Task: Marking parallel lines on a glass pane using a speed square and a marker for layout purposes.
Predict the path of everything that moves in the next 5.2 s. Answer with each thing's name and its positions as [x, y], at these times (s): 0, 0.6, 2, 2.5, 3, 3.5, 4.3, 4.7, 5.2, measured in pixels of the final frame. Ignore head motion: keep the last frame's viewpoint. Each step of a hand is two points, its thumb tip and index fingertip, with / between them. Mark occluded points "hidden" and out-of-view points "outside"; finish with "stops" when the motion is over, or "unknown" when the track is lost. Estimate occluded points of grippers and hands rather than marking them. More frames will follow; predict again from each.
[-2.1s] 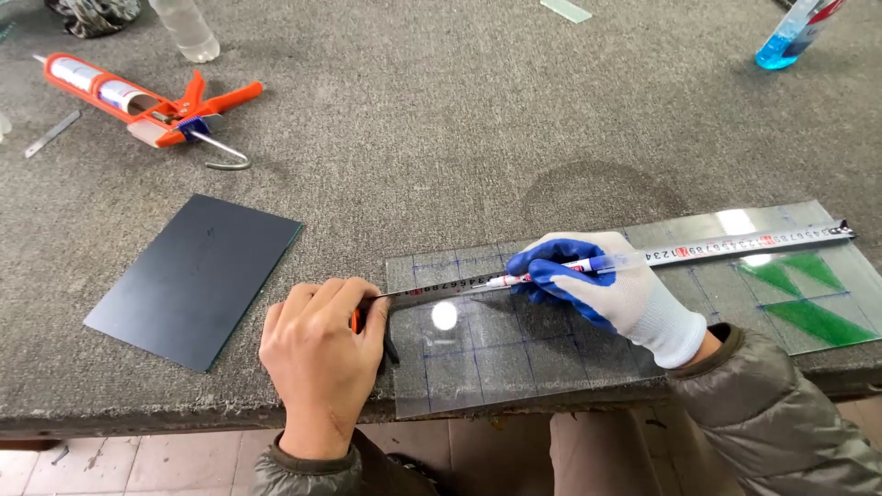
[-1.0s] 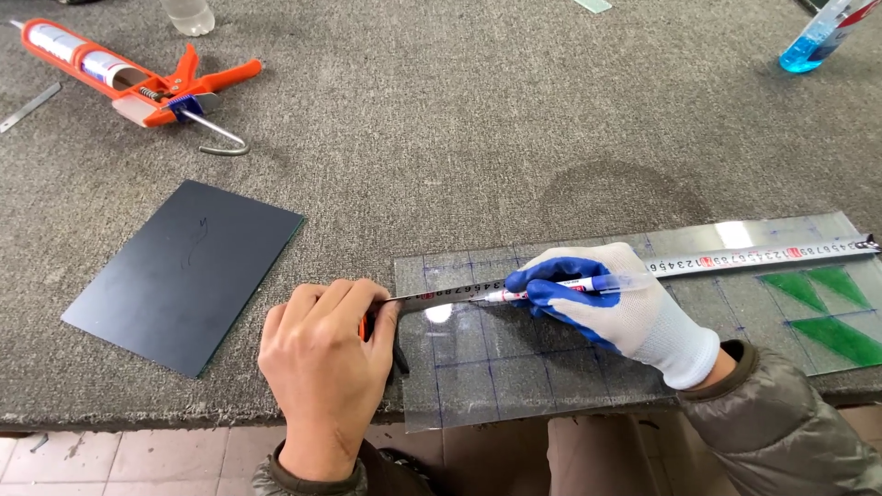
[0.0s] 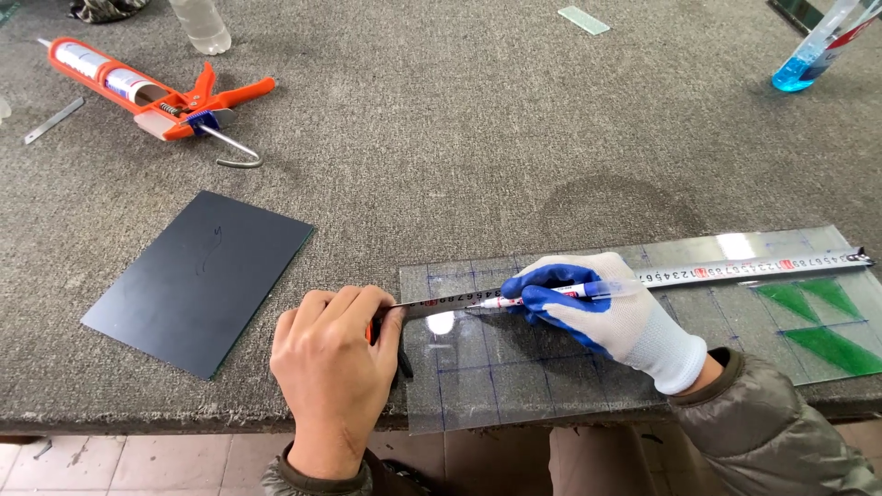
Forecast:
white and blue marker: [558, 293] [555, 297] [548, 299] [544, 300] [543, 300] [538, 298] [532, 300] [534, 299] [783, 323]
right hand: [521, 299]/[505, 298] [521, 307]/[502, 299] [512, 310]/[494, 302] [509, 313]/[490, 302] [508, 313]/[490, 303] [501, 309]/[486, 302] [502, 314]/[479, 303] [500, 306]/[484, 306] [776, 319]/[731, 289]

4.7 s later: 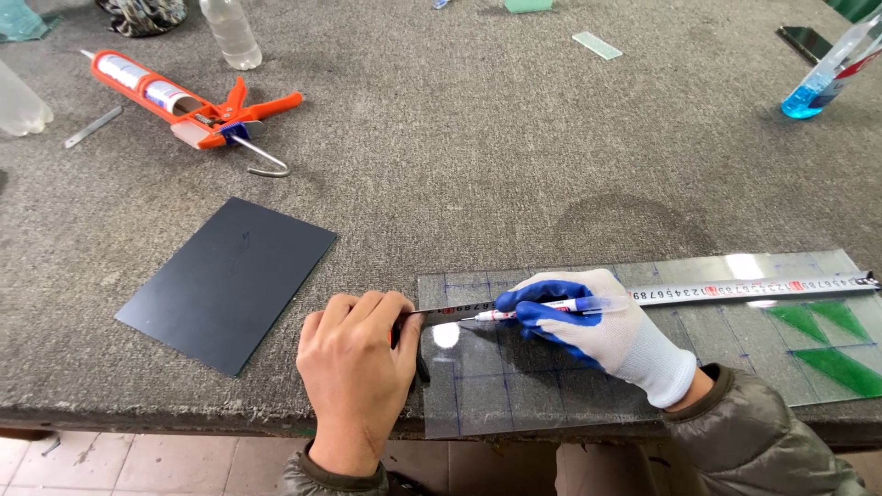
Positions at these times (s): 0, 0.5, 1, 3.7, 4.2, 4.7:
black and orange tape measure: [394, 333] [388, 340] [382, 300] [371, 241] stops
white and blue marker: [549, 309] [791, 340] [855, 310] [806, 318] [397, 405] [560, 345]
long clear glass pane with grid lines: [656, 340] [656, 340] [656, 340] [641, 322] [673, 336] [785, 316]
left hand: [415, 312]/[405, 324] [412, 322]/[408, 331] [408, 288]/[406, 293] [2, 256]/outside unknown
right hand: [516, 314]/[499, 314] [784, 335]/[740, 305] outside/[850, 292] [791, 314]/[756, 307] [397, 450]/[380, 431] [542, 372]/[537, 354]

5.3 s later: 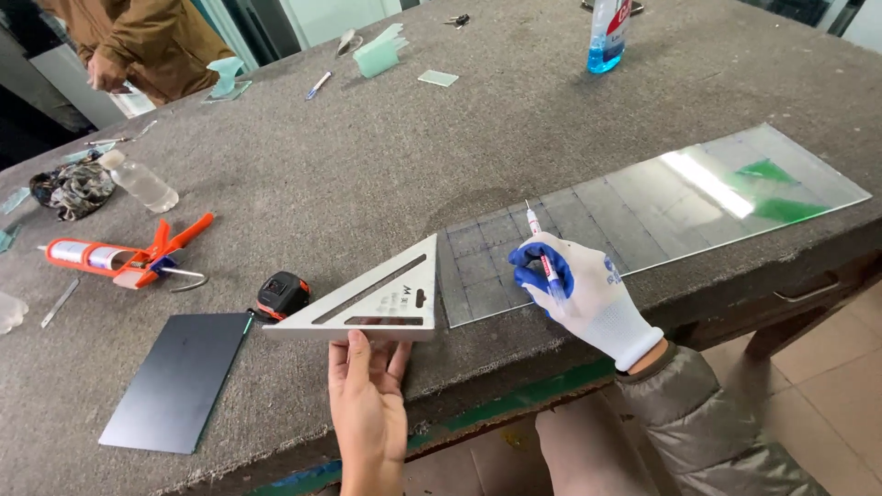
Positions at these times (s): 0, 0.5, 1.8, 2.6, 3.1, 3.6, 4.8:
white and blue marker: [544, 258] [552, 252] [525, 146] [466, 170] [464, 174] [460, 178] [456, 195]
metal speed square: [379, 298] [420, 306] [419, 280] stops
left hand: [350, 333]/[353, 320] [396, 370]/[415, 362] [454, 314]/[447, 287] [460, 316]/[456, 285] stops
right hand: [521, 283]/[519, 261] [525, 274]/[527, 253] [502, 175]/[491, 169] [459, 183]/[455, 195] [465, 191]/[458, 195] [464, 195]/[457, 196] [460, 210]/[470, 219]

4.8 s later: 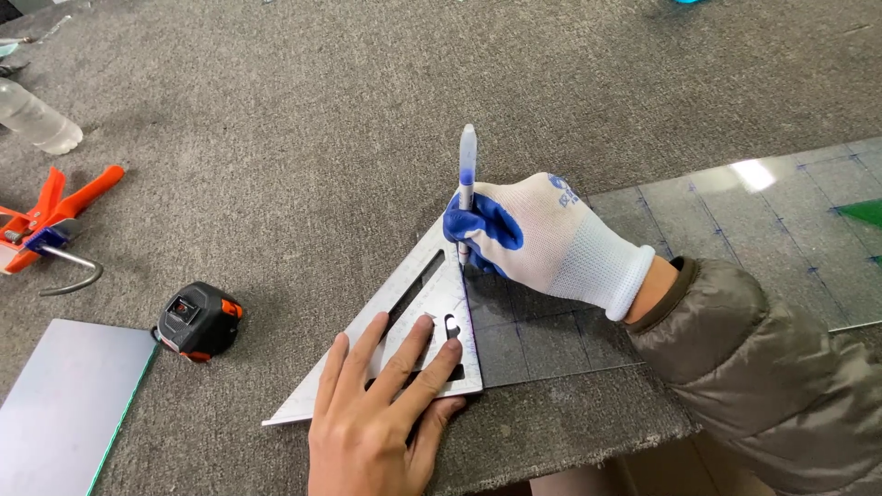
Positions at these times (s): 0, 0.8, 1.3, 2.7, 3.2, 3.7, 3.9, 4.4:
white and blue marker: [466, 197] [493, 156] [528, 114] [493, 149] [490, 151] [488, 154] [486, 159] [479, 183]
left hand: [457, 392]/[457, 343] [459, 394]/[452, 344] [447, 390]/[440, 392] [460, 384]/[454, 388] stops
right hand: [469, 221]/[483, 239] [480, 171]/[471, 199] [509, 133]/[497, 158] [479, 169]/[474, 186] [480, 170]/[474, 185] [480, 177]/[474, 185] [481, 186]/[485, 202] [472, 210]/[469, 222]

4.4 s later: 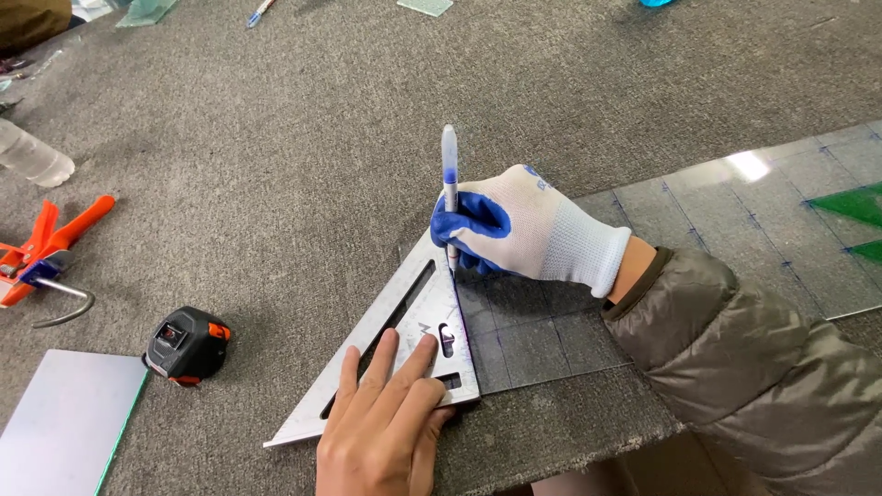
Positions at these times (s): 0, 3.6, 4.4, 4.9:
white and blue marker: [451, 198] [758, 174] [775, 202] [764, 212]
metal speed square: [397, 353] outside outside outside
long clear glass pane with grid lines: [689, 258] [547, 345] [564, 382] [549, 379]
left hand: [440, 399]/[439, 406] outside outside outside
right hand: [445, 225]/[444, 237] [739, 142]/[734, 128] [769, 228]/[762, 198] [769, 229]/[762, 206]

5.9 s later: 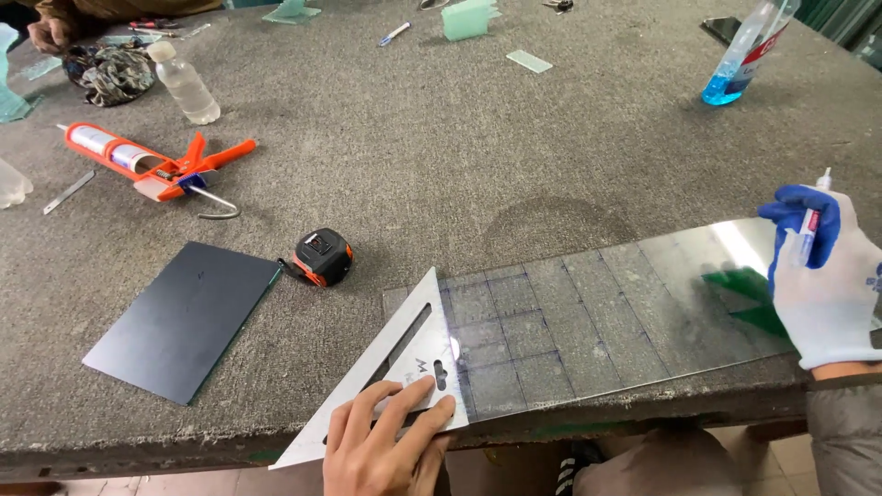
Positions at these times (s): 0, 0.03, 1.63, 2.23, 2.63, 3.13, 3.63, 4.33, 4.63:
white and blue marker: [810, 222] [809, 224] [501, 208] [482, 232] [472, 241] [470, 251] [466, 260] [488, 230] [481, 233]
metal speed square: [394, 382] [395, 383] [408, 354] [399, 381] [401, 383] [401, 382] [401, 382] [392, 385] [392, 383]
left hand: [444, 426]/[448, 407] [445, 426]/[448, 406] [445, 373]/[431, 365] [456, 427]/[451, 385] [457, 426]/[451, 384] [461, 424]/[451, 385] [462, 425]/[451, 385] [446, 426]/[439, 389] [446, 425]/[441, 389]
right hand: [803, 220]/[787, 199] [802, 224]/[781, 200] [483, 227]/[472, 219] [474, 247]/[471, 259] [470, 263]/[454, 257] [461, 270]/[462, 277] [454, 278]/[455, 292] [476, 239]/[470, 261] [466, 244]/[460, 259]

